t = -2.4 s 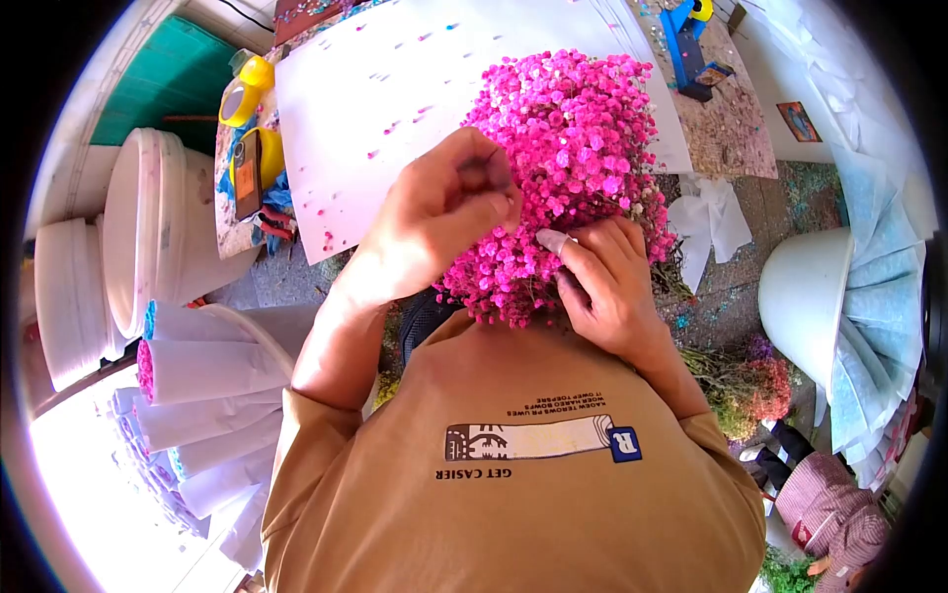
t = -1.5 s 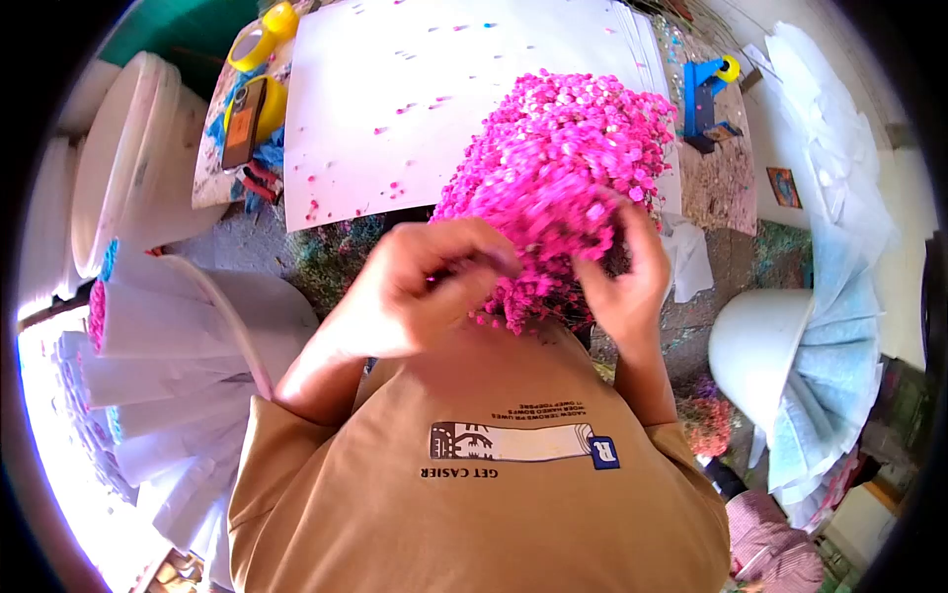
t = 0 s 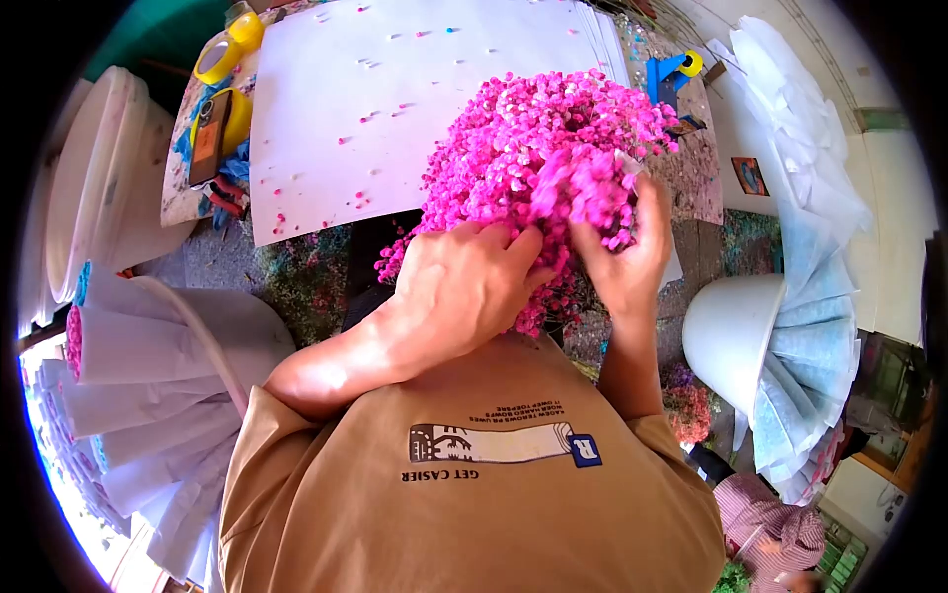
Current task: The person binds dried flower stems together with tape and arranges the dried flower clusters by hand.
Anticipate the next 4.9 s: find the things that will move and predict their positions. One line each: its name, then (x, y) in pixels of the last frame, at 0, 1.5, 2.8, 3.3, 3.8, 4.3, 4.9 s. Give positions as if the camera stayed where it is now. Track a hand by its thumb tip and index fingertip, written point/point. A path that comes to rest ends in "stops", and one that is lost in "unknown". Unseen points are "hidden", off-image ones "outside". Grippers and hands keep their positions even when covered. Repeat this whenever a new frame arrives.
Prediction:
bunch of pink dried flowers: (536, 185) (549, 200) (535, 200) (534, 201) (527, 197) (528, 196) (519, 192)
left hand: (543, 275)/(522, 258) (569, 176)/(580, 164) (512, 184)/(517, 173) (473, 167)/(478, 166) (498, 162)/(497, 154) (486, 157)/(488, 144) (454, 165)/(462, 162)
right hand: (588, 210)/(626, 161) (632, 188)/(633, 174) (600, 203)/(608, 186) (608, 206)/(615, 187) (617, 202)/(623, 183) (620, 204)/(627, 179) (620, 195)/(628, 169)

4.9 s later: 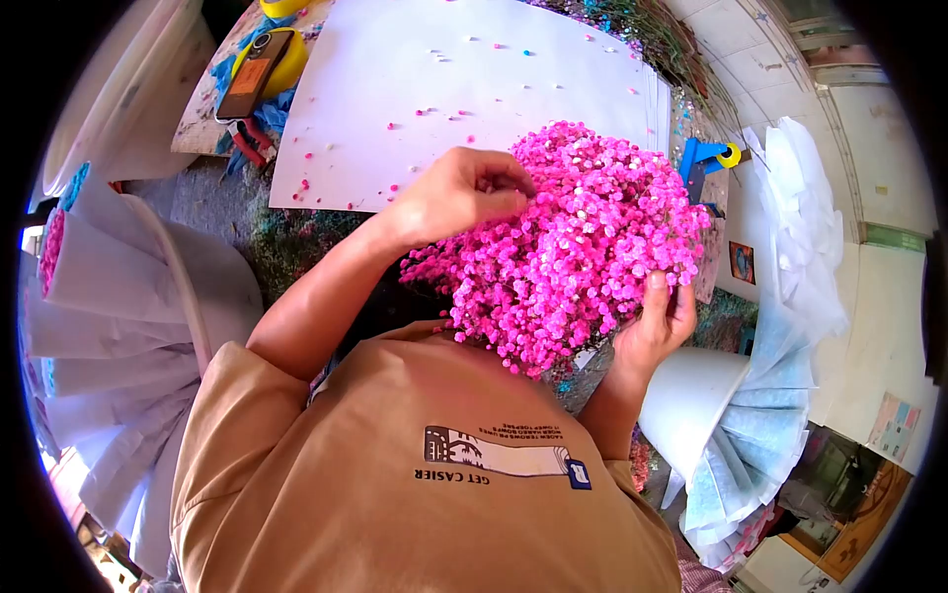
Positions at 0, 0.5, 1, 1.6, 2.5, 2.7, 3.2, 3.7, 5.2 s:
bunch of pink dried flowers: (570, 243) (570, 243) (571, 246) (578, 248) (583, 253) (584, 256) (575, 249) (585, 256) (596, 272)
left hand: (521, 199)/(526, 197) (526, 192)/(527, 196) (553, 198)/(553, 210) (546, 206)/(552, 206) (540, 242)/(546, 265) (531, 253)/(537, 255) (542, 269)/(542, 258) (556, 335)/(569, 322) (578, 305)/(596, 294)
right hand: (655, 273)/(667, 251) (656, 274)/(666, 252) (654, 272)/(660, 260) (652, 276)/(664, 256) (653, 272)/(664, 258) (653, 273)/(664, 259) (650, 268)/(661, 252) (645, 267)/(654, 254) (599, 414)/(612, 320)

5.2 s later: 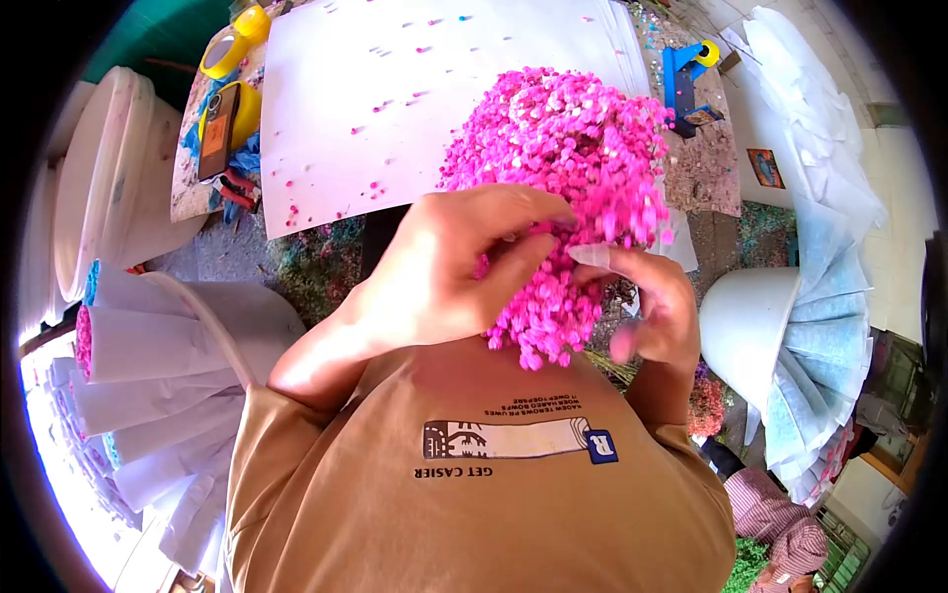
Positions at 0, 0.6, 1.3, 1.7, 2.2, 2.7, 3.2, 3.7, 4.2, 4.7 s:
left hand: (539, 240)/(556, 223) (500, 290)/(500, 284) (527, 189)/(532, 163) (513, 180)/(521, 168) (538, 196)/(542, 168) (538, 184)/(543, 168) (542, 226)/(538, 212) (541, 220)/(535, 211) (435, 169)/(467, 164) (522, 188)/(522, 176)
right hand: (607, 358)/(598, 249) (541, 267)/(529, 234) (561, 238)/(570, 200) (566, 237)/(578, 197) (567, 244)/(580, 203) (564, 246)/(577, 204) (559, 251)/(570, 205) (564, 256)/(571, 213) stops

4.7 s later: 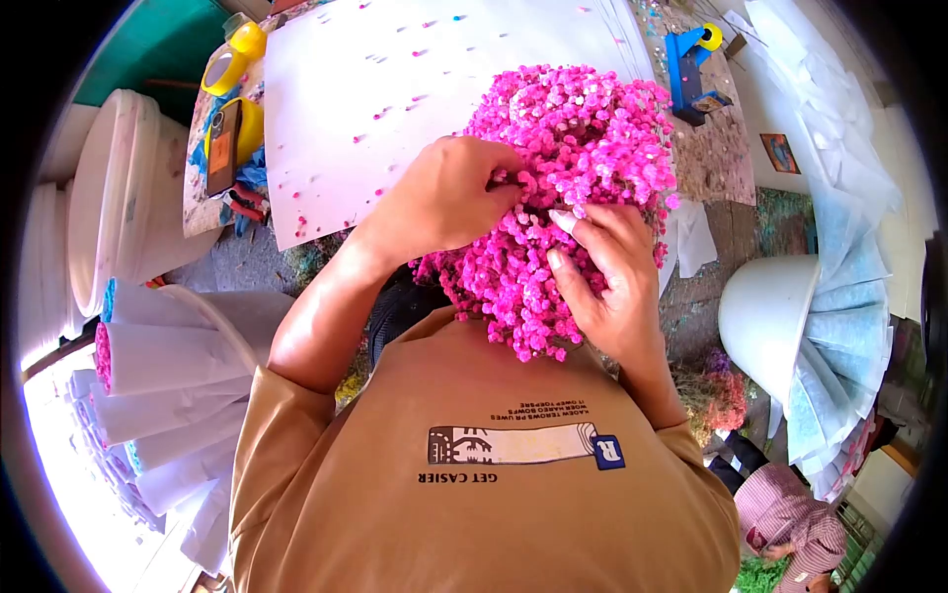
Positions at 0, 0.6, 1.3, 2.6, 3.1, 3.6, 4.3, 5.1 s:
left hand: (519, 189)/(519, 177) (513, 185)/(526, 179) (520, 205)/(523, 193) (524, 212)/(534, 199) (473, 152)/(481, 153) (523, 172)/(521, 155) (481, 142)/(490, 146) (476, 186)/(492, 175)
right hand: (559, 256)/(568, 218) (560, 255)/(569, 218) (558, 254)/(565, 216) (562, 251)/(571, 214) (557, 262)/(568, 239) (552, 268)/(565, 250) (560, 271)/(572, 254) (557, 273)/(571, 255)

